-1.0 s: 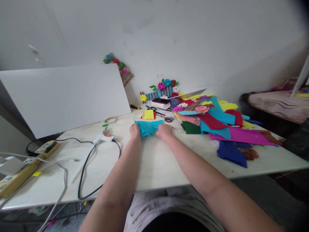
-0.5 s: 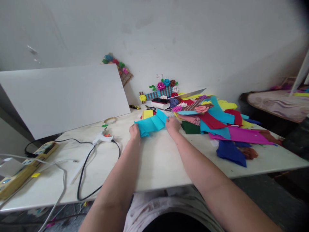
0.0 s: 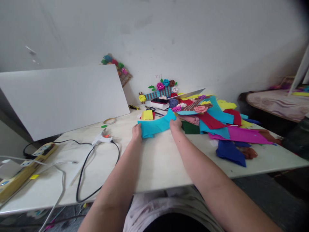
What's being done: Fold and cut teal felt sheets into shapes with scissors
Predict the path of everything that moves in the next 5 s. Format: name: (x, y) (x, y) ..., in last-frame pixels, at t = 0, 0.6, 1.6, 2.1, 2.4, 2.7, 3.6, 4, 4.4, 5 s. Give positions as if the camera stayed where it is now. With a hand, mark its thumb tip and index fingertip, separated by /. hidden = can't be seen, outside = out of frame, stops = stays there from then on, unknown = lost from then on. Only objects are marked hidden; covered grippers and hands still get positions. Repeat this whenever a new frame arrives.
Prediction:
teal felt sheet: (156, 126) (159, 128) (156, 129) (157, 127) (156, 127) (156, 129) (150, 130) (150, 124) stops
left hand: (140, 123)/(141, 125) (147, 125)/(143, 122) (144, 125)/(140, 121) (141, 123)/(138, 125) (138, 123)/(136, 125) (142, 121)/(140, 124) (146, 119)/(146, 122) (138, 117)/(148, 118) (141, 118)/(142, 119) (147, 125)/(148, 126)
right hand: (172, 119)/(173, 117) (168, 122)/(172, 118) (162, 128)/(162, 126) (165, 125)/(166, 124) (171, 125)/(170, 123) (160, 121)/(160, 119) (147, 125)/(144, 124) (148, 130)/(146, 124) (152, 127)/(151, 125) (153, 129)/(154, 125)

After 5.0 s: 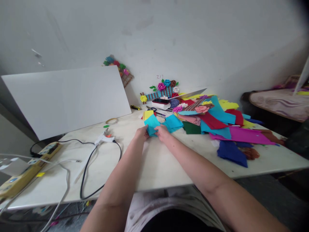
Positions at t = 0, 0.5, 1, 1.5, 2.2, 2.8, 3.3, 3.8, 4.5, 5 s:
left hand: (148, 125)/(149, 126) (147, 124)/(149, 124) (148, 125)/(149, 124) (146, 123)/(146, 125) (147, 122)/(147, 124) (145, 122)/(150, 122) (146, 123)/(150, 122) (144, 122)/(146, 124) (142, 123)/(144, 128) (142, 124)/(144, 128)

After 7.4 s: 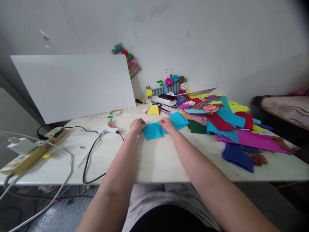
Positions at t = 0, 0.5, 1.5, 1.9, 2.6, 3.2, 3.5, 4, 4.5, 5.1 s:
left hand: (145, 126)/(145, 125) (146, 125)/(144, 124) (142, 123)/(145, 120) (157, 132)/(155, 129) (156, 137)/(158, 135) (158, 137)/(158, 135) (157, 137)/(158, 136) (156, 131)/(155, 130) (157, 131)/(157, 131) (158, 133)/(159, 134)

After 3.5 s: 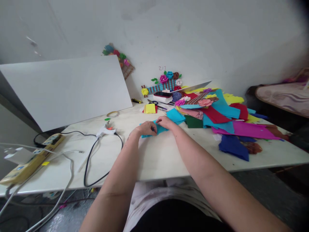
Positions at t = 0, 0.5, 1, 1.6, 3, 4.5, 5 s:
teal felt sheet: (159, 128) (158, 129) (158, 129) (159, 129) (153, 130) (149, 129) (153, 130)
left hand: (155, 135)/(156, 134) (153, 129)/(153, 129) (154, 129)/(155, 129) (156, 132)/(156, 132) (153, 122)/(153, 117) (142, 130)/(140, 125) (153, 125)/(150, 121)

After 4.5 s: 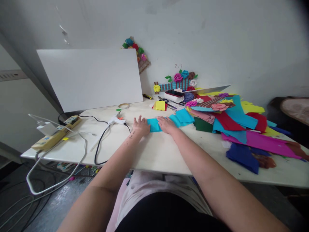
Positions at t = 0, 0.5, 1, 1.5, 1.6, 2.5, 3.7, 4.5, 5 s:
teal felt sheet: (156, 125) (160, 127) (159, 125) (157, 126) (157, 126) (162, 124) (166, 125) stops
left hand: (150, 124)/(148, 119) (160, 121)/(158, 117) (160, 128)/(159, 122) (153, 122)/(145, 120) (153, 123)/(146, 122) (156, 121)/(154, 120) (159, 121)/(159, 118) stops
right hand: (158, 122)/(156, 118) (161, 122)/(158, 117) (159, 122)/(158, 118) (158, 123)/(158, 118) (157, 123)/(158, 118) (160, 116)/(161, 112) (163, 114)/(165, 117) (167, 114)/(171, 116) (168, 117)/(172, 117)

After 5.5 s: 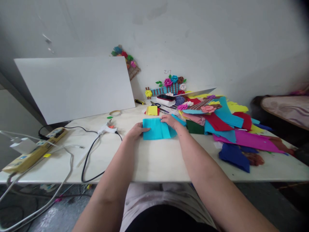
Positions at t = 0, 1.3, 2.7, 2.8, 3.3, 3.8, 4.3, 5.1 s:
left hand: (152, 129)/(152, 125) (153, 130)/(153, 124) (153, 129)/(151, 126) (153, 128)/(152, 126) (151, 124)/(150, 122) (149, 123)/(150, 122) (149, 123)/(148, 120) (149, 120)/(145, 126)

